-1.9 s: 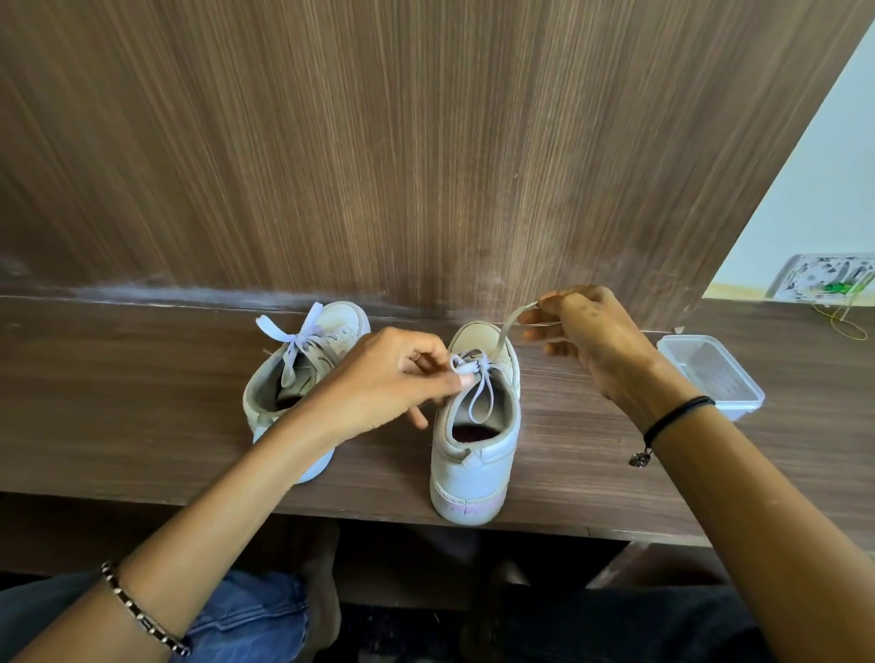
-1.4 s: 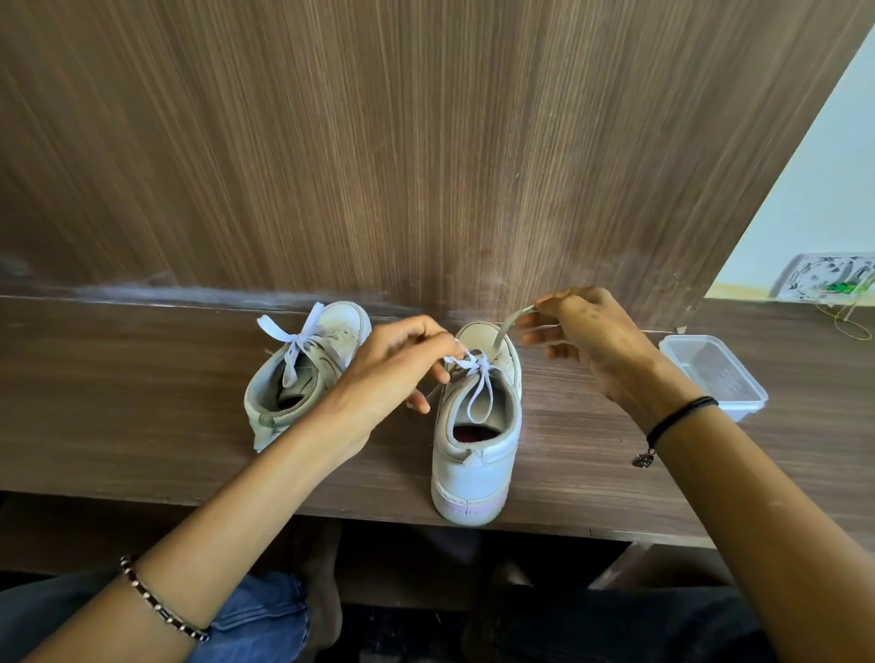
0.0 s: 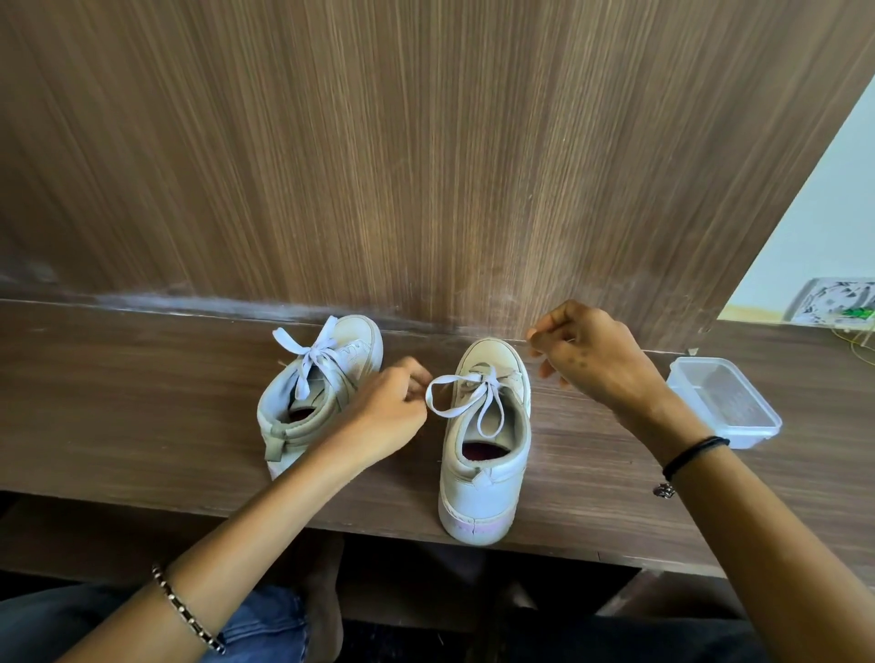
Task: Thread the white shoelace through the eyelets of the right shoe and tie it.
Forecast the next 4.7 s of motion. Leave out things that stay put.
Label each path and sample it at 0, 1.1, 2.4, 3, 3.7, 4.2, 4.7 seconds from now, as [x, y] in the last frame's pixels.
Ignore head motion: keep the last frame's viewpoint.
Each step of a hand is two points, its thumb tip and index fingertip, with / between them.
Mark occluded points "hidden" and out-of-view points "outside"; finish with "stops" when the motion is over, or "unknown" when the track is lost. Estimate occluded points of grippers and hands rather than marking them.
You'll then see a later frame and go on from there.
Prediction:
left hand: [407, 397]/[432, 387] [496, 405]/[499, 383] [480, 378]/[485, 379] [491, 391]/[481, 387] [464, 350]/[465, 363] [451, 341]/[458, 359] [459, 349]/[461, 362]
right hand: [531, 335]/[534, 338] [518, 306]/[512, 325] [501, 377]/[487, 372] [501, 377]/[492, 356] [527, 356]/[511, 355] [509, 368]/[507, 364] [489, 382]/[501, 386]

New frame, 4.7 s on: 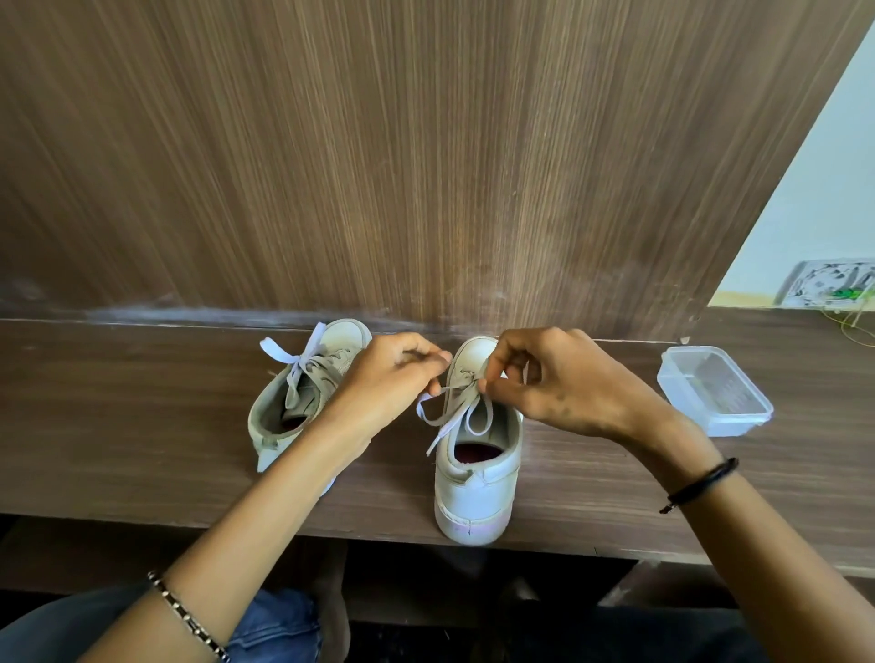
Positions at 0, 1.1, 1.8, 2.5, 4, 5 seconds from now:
white shoelace: [473, 392] [481, 379] [480, 381] [484, 380] stops
left hand: [448, 350]/[451, 363] [464, 378]/[471, 378] [460, 362]/[469, 381] [460, 365]/[476, 369] [469, 380]/[478, 380] [474, 371]/[461, 374]
right hand: [479, 383]/[491, 387] [497, 392]/[501, 385] [499, 385]/[517, 405] [510, 350]/[506, 353] [507, 396]/[519, 413] [500, 377]/[519, 405]

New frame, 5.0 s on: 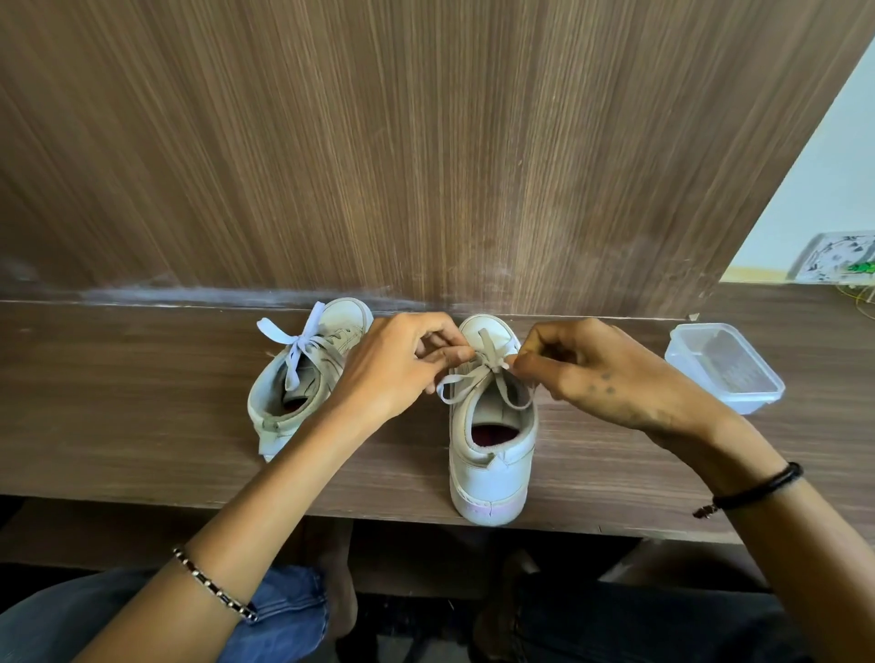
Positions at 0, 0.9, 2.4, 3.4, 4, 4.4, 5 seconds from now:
left hand: [478, 351]/[465, 354] [466, 335]/[453, 354] [466, 369]/[489, 352] [456, 355]/[474, 343] [477, 332]/[461, 360] [475, 347]/[459, 384] [397, 341]/[387, 377]
right hand: [505, 357]/[524, 386] [511, 331]/[525, 352] [514, 338]/[523, 363] [508, 353]/[526, 377] [522, 330]/[536, 360] [524, 348]/[527, 370] [495, 359]/[518, 386]

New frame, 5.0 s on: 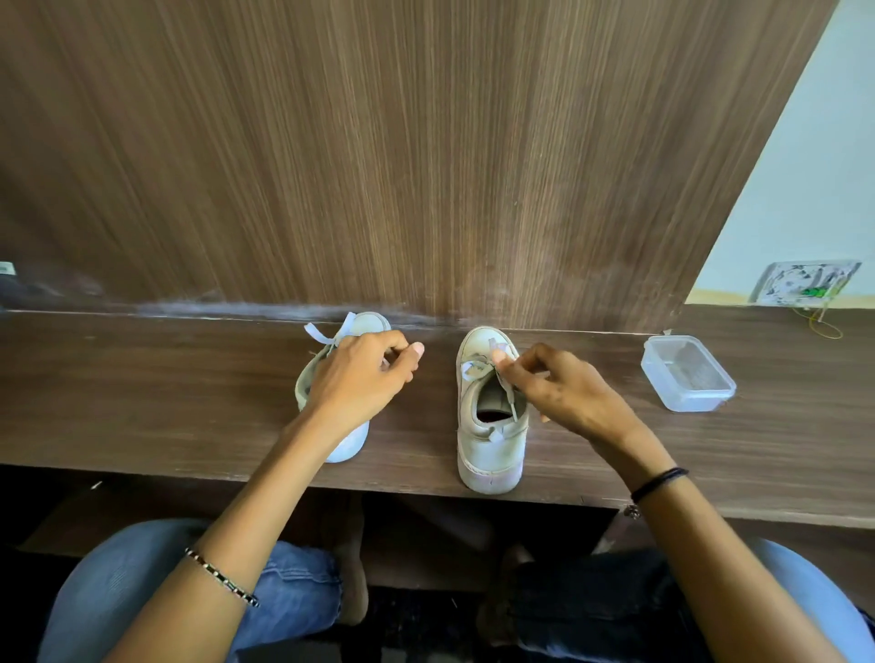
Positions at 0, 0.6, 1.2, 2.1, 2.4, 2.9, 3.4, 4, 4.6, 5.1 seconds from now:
white sneaker: [491, 410] [487, 410] [479, 409] [477, 409] [475, 411] [478, 407] [479, 392] [611, 426] outside hidden
white sneaker: [328, 372] [328, 372] [386, 397] [415, 399] [413, 403] [413, 396] [413, 392] [529, 365] outside outside
white shoelace: [491, 365] [494, 363] [483, 362] [478, 364] [473, 366] [479, 364] [480, 361] [642, 364] hidden hidden
left hand: [417, 341]/[408, 370] [312, 367]/[285, 360] [351, 385]/[343, 410] [394, 389]/[385, 399] [388, 392]/[387, 404] [403, 386]/[383, 399] [395, 398]/[401, 398] [500, 336]/[491, 353] outside unknown
right hand: [495, 353]/[513, 378] [498, 396]/[512, 374] [503, 395]/[504, 386] [505, 404]/[501, 408] [500, 402]/[499, 405] [495, 390]/[505, 397] [462, 392]/[496, 397] [638, 417]/[659, 436] unknown

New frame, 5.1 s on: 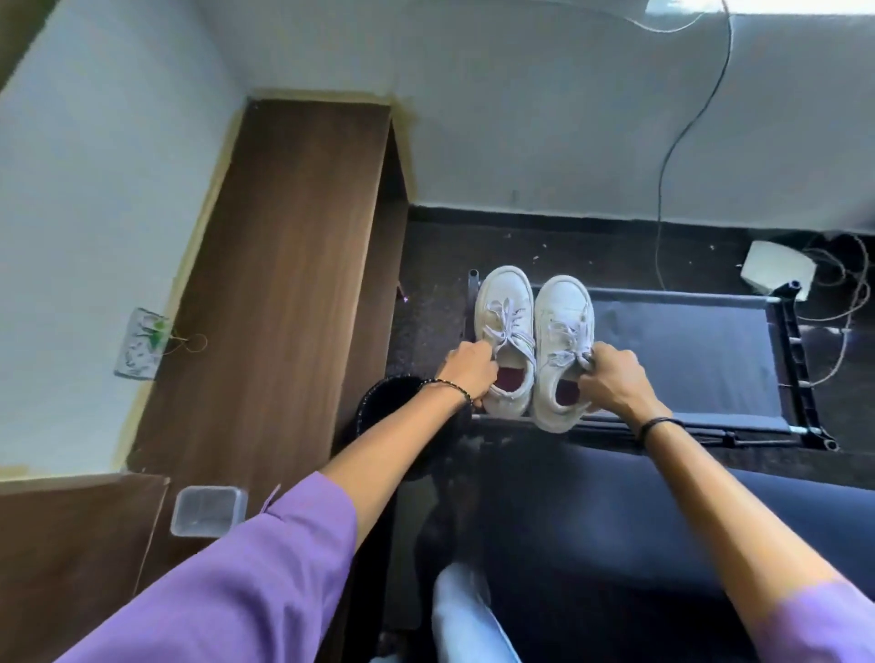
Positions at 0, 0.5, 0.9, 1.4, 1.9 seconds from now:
white sneaker: [563, 353] [566, 344] [567, 335] stops
white shoelace: [573, 347] [576, 339] [565, 345] [549, 353] hidden
left hand: [487, 364]/[483, 366] [497, 364]/[489, 356] [477, 372]/[470, 368] [341, 443]/[343, 428] [233, 542]/[228, 544]
right hand: [587, 378]/[591, 374] [590, 363]/[592, 360] [564, 352]/[571, 337] [383, 410]/[388, 396] [245, 509]/[239, 476]

